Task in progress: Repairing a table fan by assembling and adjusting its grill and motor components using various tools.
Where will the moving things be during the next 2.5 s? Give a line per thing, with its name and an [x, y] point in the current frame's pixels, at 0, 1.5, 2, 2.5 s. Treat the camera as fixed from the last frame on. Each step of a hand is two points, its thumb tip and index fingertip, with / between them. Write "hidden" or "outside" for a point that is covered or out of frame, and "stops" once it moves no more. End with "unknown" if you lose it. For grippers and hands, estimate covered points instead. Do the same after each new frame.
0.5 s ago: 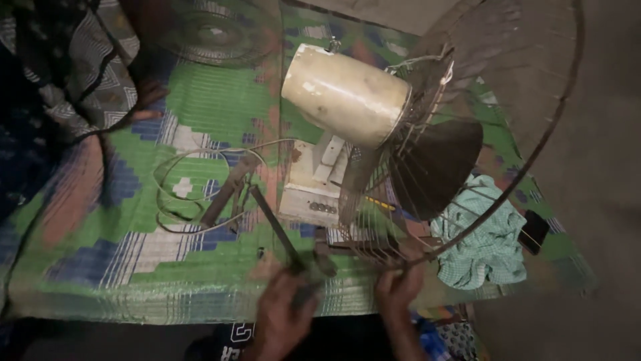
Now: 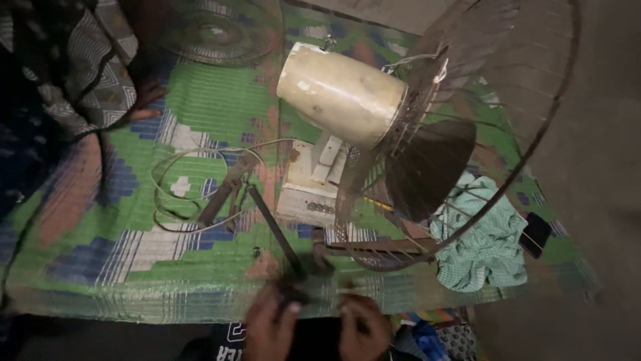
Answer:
small dark hand tool: [288, 297] [250, 233] stops
left hand: [294, 302]/[293, 283] [258, 237]/[259, 237] [257, 242]/[256, 240] [256, 241]/[254, 233]

